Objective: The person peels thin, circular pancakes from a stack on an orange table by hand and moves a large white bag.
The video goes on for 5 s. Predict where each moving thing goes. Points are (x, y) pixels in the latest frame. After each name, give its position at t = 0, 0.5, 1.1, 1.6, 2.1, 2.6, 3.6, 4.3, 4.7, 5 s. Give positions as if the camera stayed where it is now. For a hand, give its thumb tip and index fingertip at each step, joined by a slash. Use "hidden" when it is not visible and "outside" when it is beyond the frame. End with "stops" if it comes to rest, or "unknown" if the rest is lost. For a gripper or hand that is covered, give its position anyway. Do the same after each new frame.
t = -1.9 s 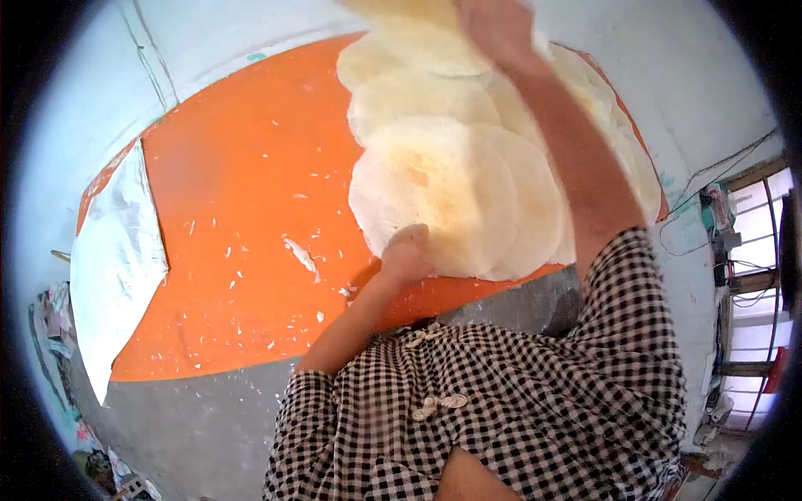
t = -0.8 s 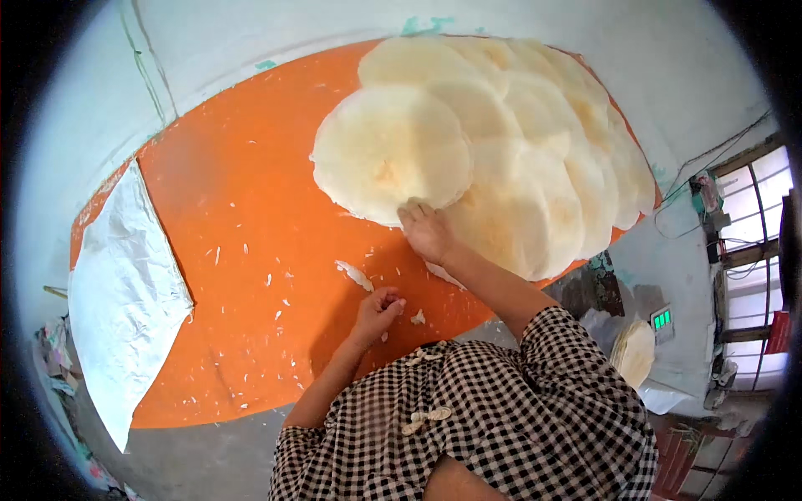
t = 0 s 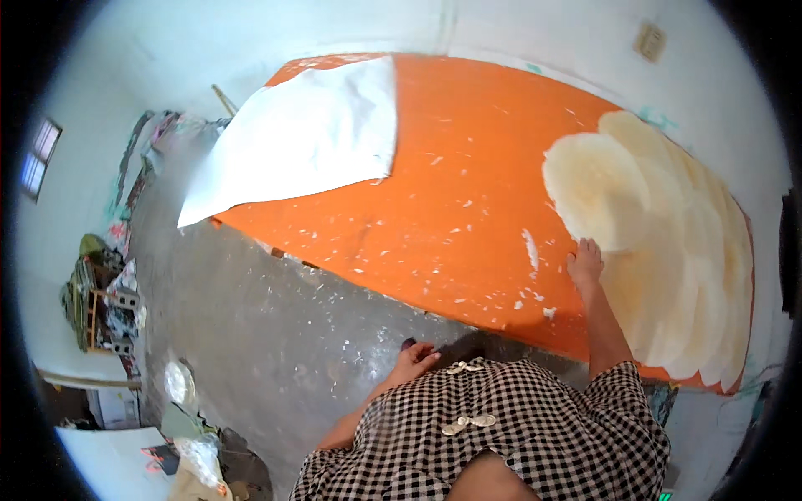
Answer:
large white printed bag: (307, 135) (307, 135) (269, 99) (214, 94) (204, 97) (182, 100) (171, 88) (155, 103) (160, 92) (184, 112)
left hand: (436, 356)/(432, 348) (277, 344)/(280, 341) (183, 212)/(174, 196) (200, 157)/(200, 125) (160, 139)/(155, 149) (173, 158)/(184, 125) (160, 136)/(152, 114) (137, 91)/(138, 92) (157, 112)/(152, 102) (180, 151)/(177, 146)
right hand: (568, 251)/(579, 235) (399, 171)/(403, 172) (381, 95)/(383, 101) (185, 51)/(187, 42) (207, 79)/(219, 61) (187, 76)/(191, 72) (179, 107)/(190, 102) (176, 107)/(183, 105) (175, 109)/(181, 108) (170, 109)/(176, 106)

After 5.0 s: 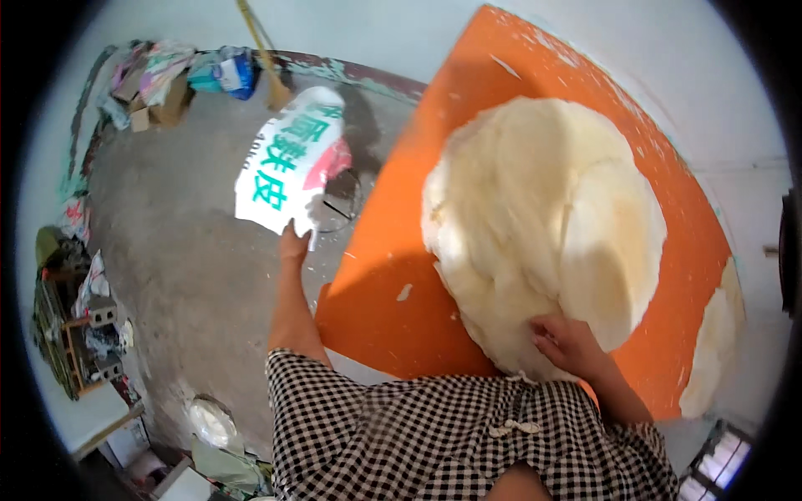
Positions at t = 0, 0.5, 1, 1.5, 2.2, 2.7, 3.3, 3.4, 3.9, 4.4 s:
large white printed bag: (291, 163) (334, 189) stops
large stack of pancakes: (541, 225) (541, 225) (541, 225) (515, 212) (515, 196) (508, 204) (508, 204) (508, 204) (513, 205) (523, 207)
left hand: (307, 232)/(287, 218) (438, 317)/(438, 311) (446, 271)/(446, 274) (425, 244)/(426, 243) (440, 244)/(440, 242) (446, 307)/(448, 318) (404, 263)/(400, 256) (406, 264)/(402, 262) (428, 229)/(422, 233) (447, 228)/(453, 223)
right hand: (536, 340)/(535, 325) (603, 320)/(599, 313) (582, 331)/(580, 323) (575, 323)/(572, 317) (564, 303)/(563, 298) (527, 271)/(537, 247) (569, 281)/(589, 265) (587, 286)/(595, 277) (583, 296)/(579, 288) (548, 327)/(539, 327)

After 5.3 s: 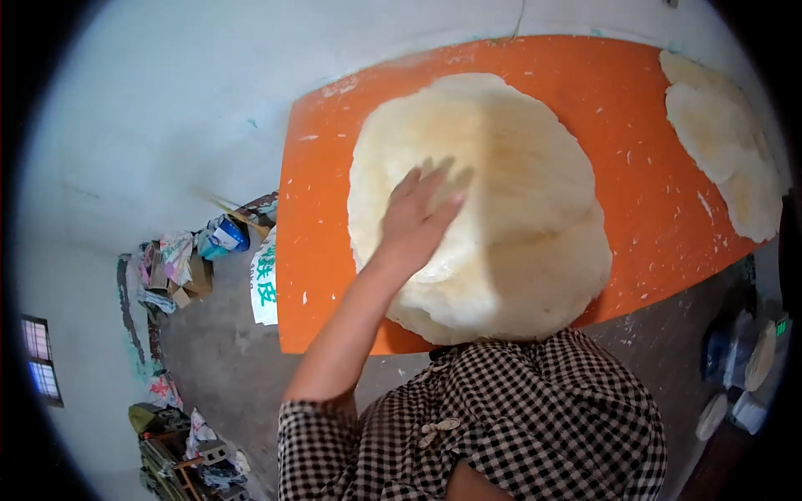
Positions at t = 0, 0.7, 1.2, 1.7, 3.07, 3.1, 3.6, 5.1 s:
large stack of pancakes: (476, 210) (412, 200) (403, 230) (362, 257) stops
bunch of thin round pancakes: hidden hidden (442, 226) (436, 229) (448, 221) (448, 221) (440, 226) (399, 194)
left hand: (458, 200)/(439, 174) (359, 216)/(392, 195) (362, 311)/(373, 314) (394, 286)/(398, 283) (390, 283)/(406, 277) (387, 285)/(405, 276) (402, 276)/(402, 272) (354, 261)/(364, 262)
right hand: (456, 218)/(444, 220) (425, 171)/(429, 143) (452, 247)/(446, 214) (433, 320)/(424, 278) (481, 281)/(471, 269) (481, 285)/(471, 272) (481, 310)/(466, 285) (432, 248)/(424, 241)

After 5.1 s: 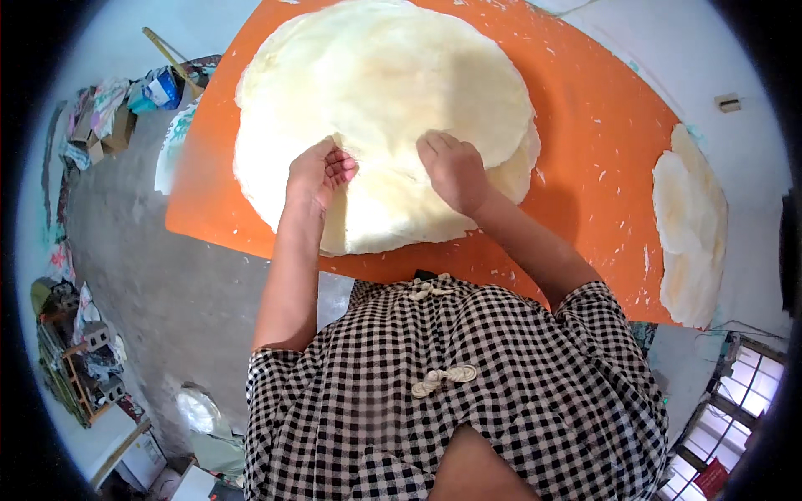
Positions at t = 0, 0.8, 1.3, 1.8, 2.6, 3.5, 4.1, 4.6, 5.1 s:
bunch of thin round pancakes: (414, 88) outside (435, 15) outside (406, 95) (373, 80) outside (402, 32) (444, 134)
left hand: (327, 142)/(338, 147) (302, 174)/(301, 176) (386, 123)/(381, 128) (323, 148)/(332, 145) (324, 120)/(346, 127) (309, 150)/(308, 154) (334, 178)/(323, 169) (373, 207)/(376, 211) (359, 196)/(366, 198)
right hand: (433, 161)/(428, 150) (487, 38)/(481, 35) (501, 43)/(496, 48) (535, 42)/(524, 21) (444, 197)/(445, 168) (373, 154)/(367, 139) outside (460, 59)/(447, 43) (441, 212)/(441, 189)

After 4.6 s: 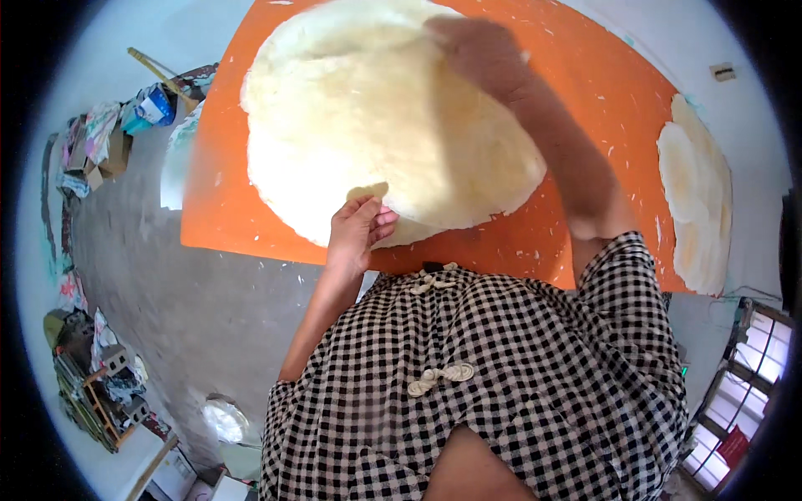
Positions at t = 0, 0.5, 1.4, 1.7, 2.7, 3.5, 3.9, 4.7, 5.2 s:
bunch of thin round pancakes: (382, 25) (478, 117) (522, 45) (607, 111) (606, 158) (605, 160) (601, 153) stops
bunch of thin round pancakes: hidden hidden hidden hidden hidden hidden hidden (321, 119) (384, 51)
left hand: (374, 197)/(378, 200) (359, 188)/(367, 189) (407, 161)/(435, 179) (453, 123)/(472, 141) (433, 128)/(427, 134) (447, 138)/(449, 142) (466, 143)/(463, 138) (272, 211)/(280, 211) (349, 164)/(341, 144)
right hand: (441, 44)/(427, 30) (441, 195)/(439, 173) (546, 60)/(543, 60) (642, 152)/(641, 144) (487, 191)/(523, 160) (498, 202)/(504, 184) (477, 210)/(493, 180) (362, 209)/(342, 176) (423, 88)/(424, 84)

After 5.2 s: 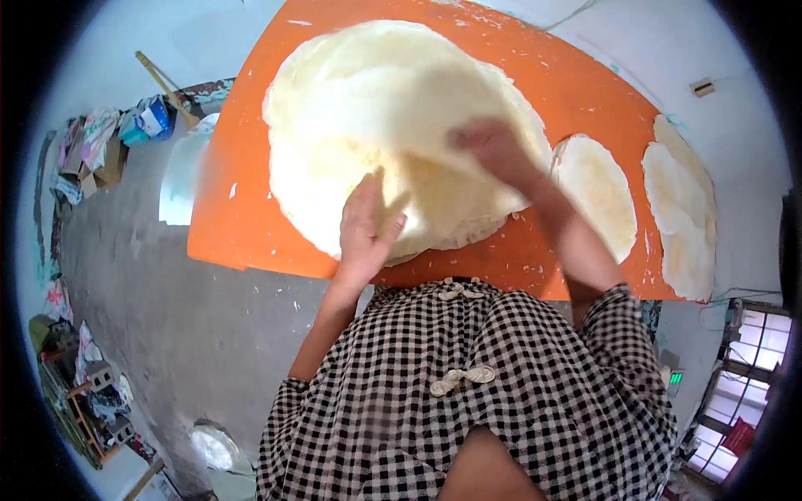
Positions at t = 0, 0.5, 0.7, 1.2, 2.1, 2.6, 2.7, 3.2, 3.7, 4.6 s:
bunch of thin round pancakes: (420, 113) (378, 112) (365, 135) (367, 150) (384, 105) (384, 100) (385, 99) (394, 62) (409, 79) (401, 44)
left hand: (385, 206)/(375, 188) (305, 239)/(301, 236) (317, 256)/(317, 255) (309, 244)/(317, 237) (325, 173)/(335, 174) (336, 169)/(334, 172) (334, 168)/(333, 170) (386, 165)/(375, 152) (386, 188)/(378, 176) (355, 174)/(369, 183)
right hand: (451, 146)/(450, 142) (394, 187)/(391, 185) (388, 215)/(379, 202) (380, 240)/(369, 215) (397, 155)/(394, 152) (409, 158)/(407, 156) (411, 160)/(410, 158) (405, 97)/(409, 100) (430, 145)/(428, 146) (436, 59)/(446, 55)

